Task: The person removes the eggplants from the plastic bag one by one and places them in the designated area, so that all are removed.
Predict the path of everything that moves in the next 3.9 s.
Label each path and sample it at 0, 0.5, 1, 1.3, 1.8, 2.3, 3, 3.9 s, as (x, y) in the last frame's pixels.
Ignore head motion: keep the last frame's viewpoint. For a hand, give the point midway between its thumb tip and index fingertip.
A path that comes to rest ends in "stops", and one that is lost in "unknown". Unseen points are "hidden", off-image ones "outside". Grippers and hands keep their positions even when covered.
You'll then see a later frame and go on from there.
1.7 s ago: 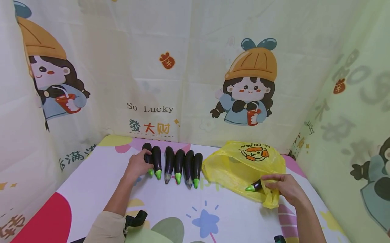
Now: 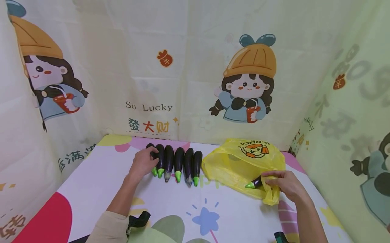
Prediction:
dark purple eggplant with green stem: (258, 182) (258, 182) (258, 182) (258, 182) (258, 182) (259, 181) (259, 179) (250, 171)
left hand: (156, 157) (186, 168) (218, 178) (233, 182) (250, 181) (260, 183) (262, 183) (248, 177)

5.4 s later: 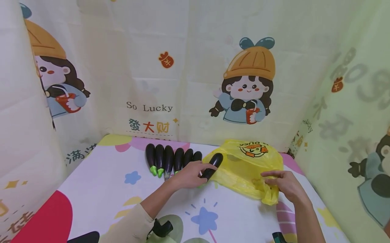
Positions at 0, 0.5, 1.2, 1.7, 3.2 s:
dark purple eggplant with green stem: (211, 167) (194, 162) (167, 156) (152, 153) (140, 158)
left hand: (211, 177) (193, 171) (167, 164) (154, 158) (137, 158)

